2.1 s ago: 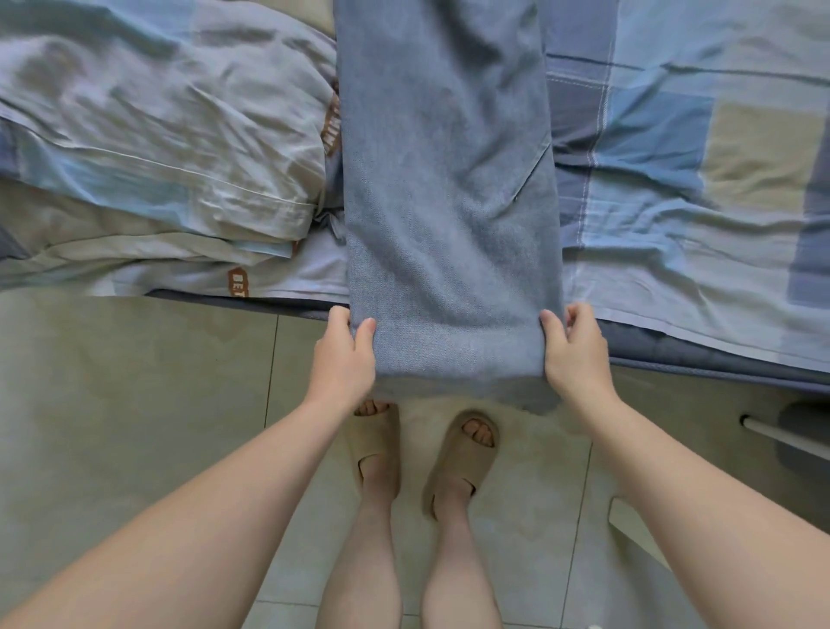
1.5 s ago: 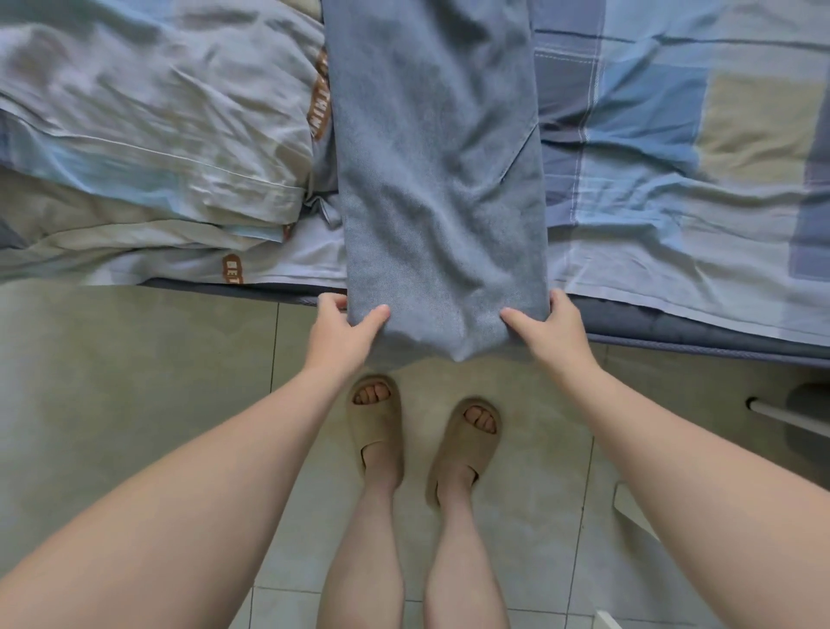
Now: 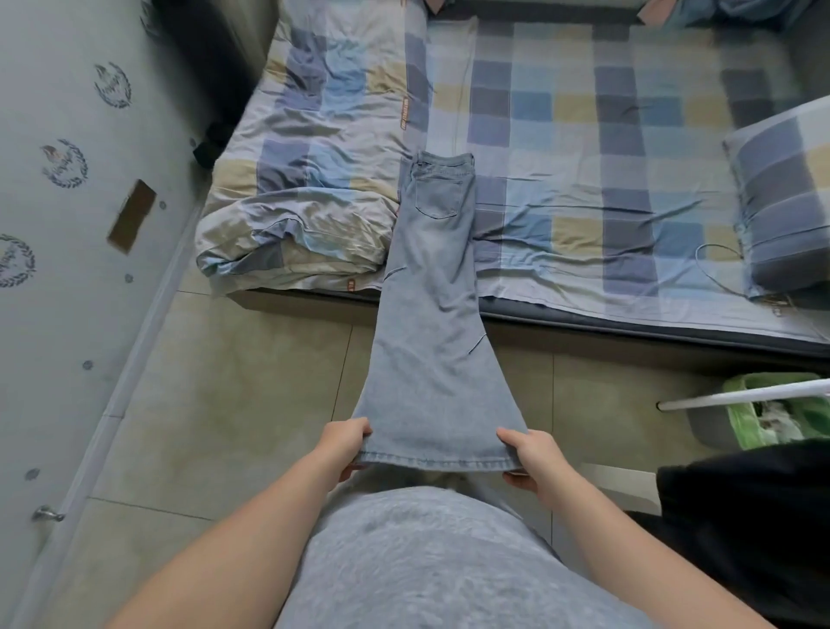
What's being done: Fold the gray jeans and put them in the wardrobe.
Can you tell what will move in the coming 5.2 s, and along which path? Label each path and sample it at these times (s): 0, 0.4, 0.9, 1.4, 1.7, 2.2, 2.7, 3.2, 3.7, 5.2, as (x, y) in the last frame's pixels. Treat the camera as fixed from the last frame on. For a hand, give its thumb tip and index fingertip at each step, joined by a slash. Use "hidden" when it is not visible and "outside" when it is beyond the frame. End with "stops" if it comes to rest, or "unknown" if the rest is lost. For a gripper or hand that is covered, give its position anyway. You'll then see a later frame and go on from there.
gray jeans: (432, 311) (432, 308) (429, 208) (430, 167) (436, 184) (436, 199) (437, 213) (436, 217) (436, 207) (439, 180)
left hand: (369, 435)/(366, 441) (372, 394)/(373, 403) (386, 218)/(389, 223) (399, 135)/(401, 138) (409, 136)/(414, 135) (416, 160)/(422, 172) (406, 266)/(408, 269) (408, 272)/(388, 277) (406, 254)/(403, 259) (429, 177)/(400, 162)
right hand: (496, 435)/(499, 441) (502, 392)/(502, 399) (494, 219)/(494, 226) (485, 134)/(483, 137) (481, 136)/(481, 141) (474, 162)/(466, 175) (475, 249)/(470, 258) (459, 278)/(463, 286) (467, 256)/(467, 261) (450, 182)/(475, 174)

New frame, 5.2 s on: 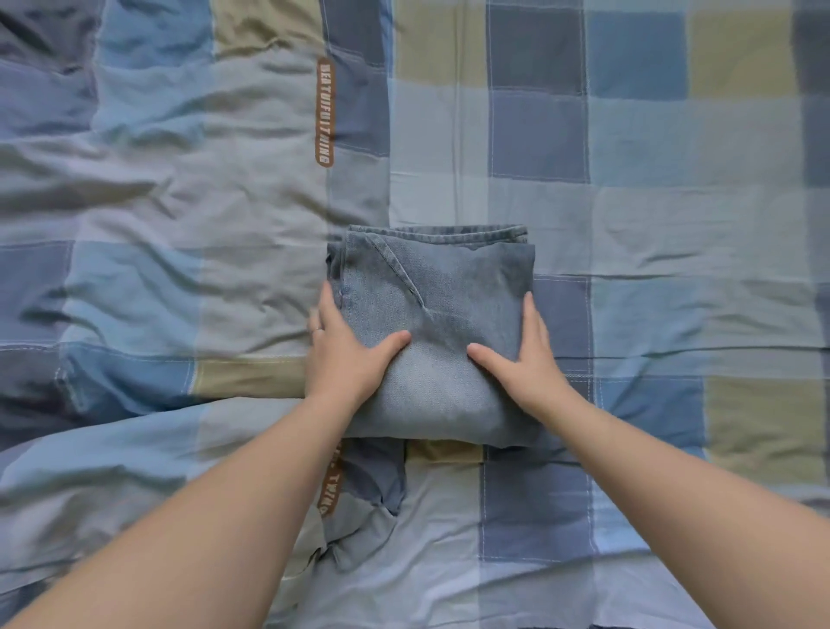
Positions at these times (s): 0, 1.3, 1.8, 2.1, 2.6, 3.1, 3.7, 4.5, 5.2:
gray jeans: (434, 335) outside hidden hidden hidden hidden hidden hidden hidden
left hand: (408, 333)/(325, 281) outside unknown
right hand: (463, 347)/(523, 292) outside unknown

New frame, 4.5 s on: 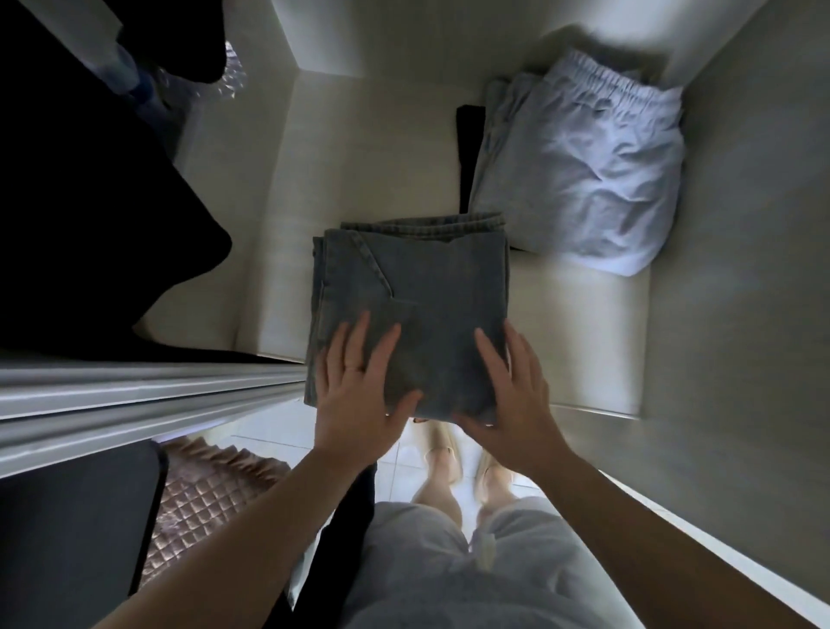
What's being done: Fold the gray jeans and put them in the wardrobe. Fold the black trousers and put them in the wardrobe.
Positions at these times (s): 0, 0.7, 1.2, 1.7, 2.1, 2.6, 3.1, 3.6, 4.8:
gray jeans: (411, 318) (379, 301) (352, 207) (365, 143) stops
black trousers: (337, 558) (337, 558) (337, 558) (337, 558) (337, 558) (337, 558) (337, 558) (337, 558) outside
left hand: (418, 390)/(392, 326) (375, 399)/(371, 338) (338, 289)/(345, 234) (353, 204)/(362, 152) (387, 248)/(360, 190) (453, 381)/(423, 333) (490, 579)/(428, 519) outside outside
right hand: (450, 412)/(480, 331) (425, 388)/(419, 327) (387, 287)/(390, 227) (395, 215)/(402, 157) (416, 252)/(424, 196) (483, 392)/(491, 331) (538, 577)/(517, 490) outside outside

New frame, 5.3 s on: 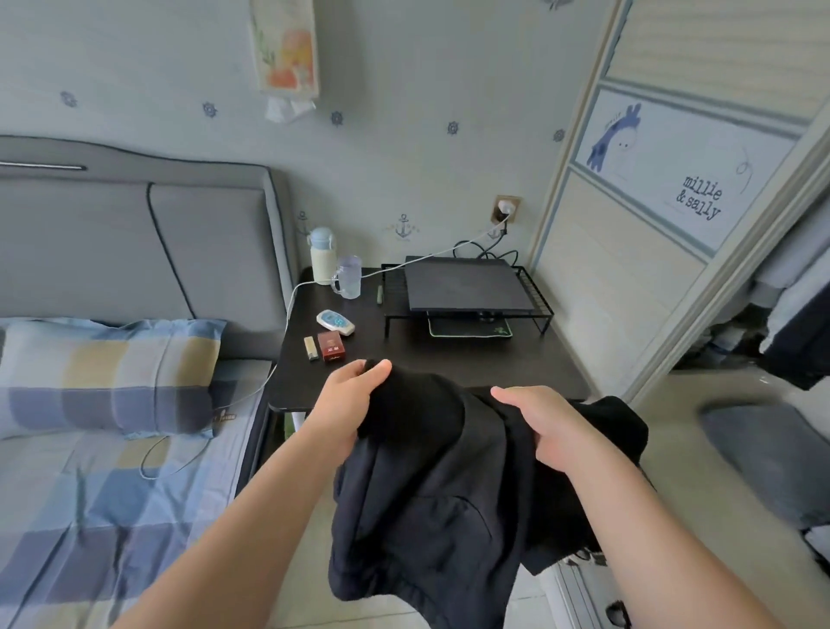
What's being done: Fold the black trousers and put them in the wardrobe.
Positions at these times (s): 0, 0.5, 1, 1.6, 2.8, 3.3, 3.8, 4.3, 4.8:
black trousers: (460, 486) (477, 366) (152, 111) hidden outside hidden hidden outside outside
left hand: (391, 365)/(398, 373) (345, 196)/(355, 200) unknown
right hand: (488, 392)/(484, 400) (505, 197)/(496, 220) outside unknown

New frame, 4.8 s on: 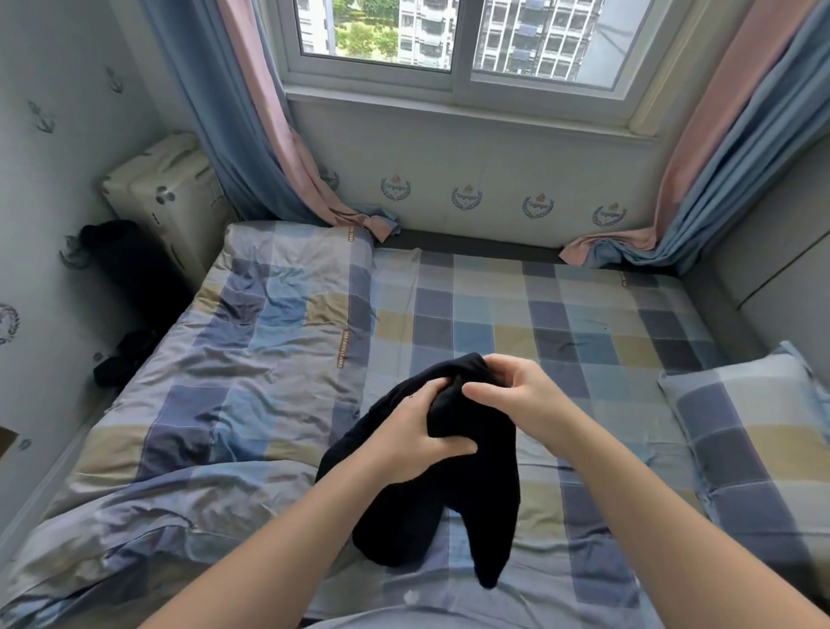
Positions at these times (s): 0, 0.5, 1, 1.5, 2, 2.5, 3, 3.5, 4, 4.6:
black trousers: (434, 482) (418, 446) (429, 427) (503, 476) (482, 414) (458, 428) (459, 450) (477, 457) (452, 475) (463, 463)
left hand: (474, 441)/(460, 384) (412, 358)/(430, 367) (406, 365)/(387, 349) (540, 463)/(538, 408) (495, 370)/(506, 378) (461, 328)/(474, 337) (470, 374)/(471, 379) (478, 441)/(479, 459) (474, 369)/(488, 389) (467, 366)/(456, 351)
right hand: (465, 386)/(457, 373) (453, 454)/(449, 408) (511, 401)/(516, 409) (546, 367)/(535, 361) (585, 338)/(597, 308) (450, 448)/(452, 434) (509, 404)/(492, 410) (532, 358)/(520, 351) (489, 451)/(501, 403) (497, 430)/(483, 433)

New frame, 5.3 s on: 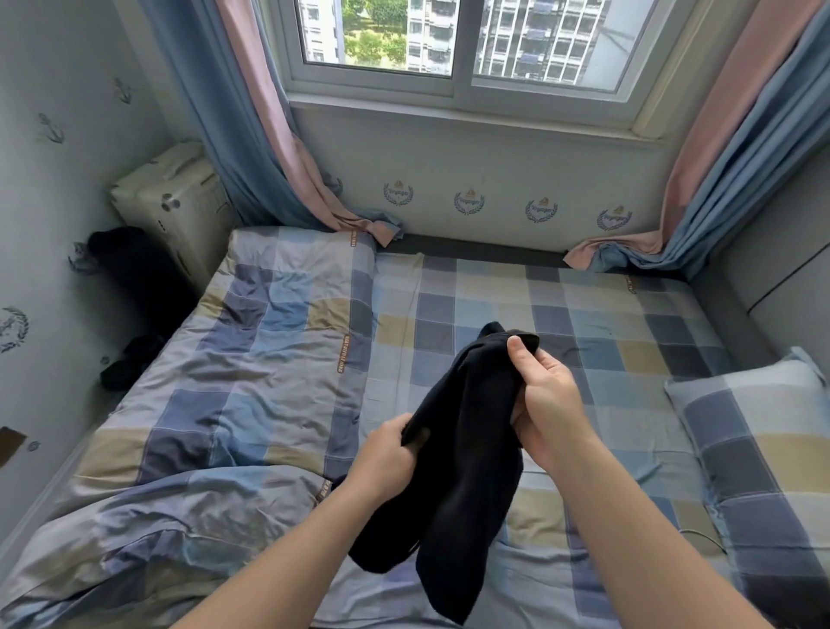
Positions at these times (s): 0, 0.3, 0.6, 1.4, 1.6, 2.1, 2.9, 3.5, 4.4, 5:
black trousers: (454, 467) (427, 459) (419, 438) (451, 470) (456, 485) (469, 450) (437, 488) (428, 484) (417, 501) (411, 476)
left hand: (427, 427)/(433, 432) (403, 383)/(414, 393) (369, 354)/(381, 364) (448, 372)/(441, 360) (481, 443)/(474, 401) (377, 460)/(388, 457) (417, 400)/(429, 397) (336, 417)/(359, 399) (254, 484)/(263, 475) (284, 429)/(299, 424)
right hand: (510, 342)/(489, 342) (519, 354)/(521, 334) (463, 448)/(462, 382) (508, 376)/(482, 359) (499, 370)/(473, 359) (564, 359)/(542, 338) (451, 446)/(460, 398) (517, 448)/(501, 433) (587, 477)/(584, 457) (546, 417)/(533, 417)

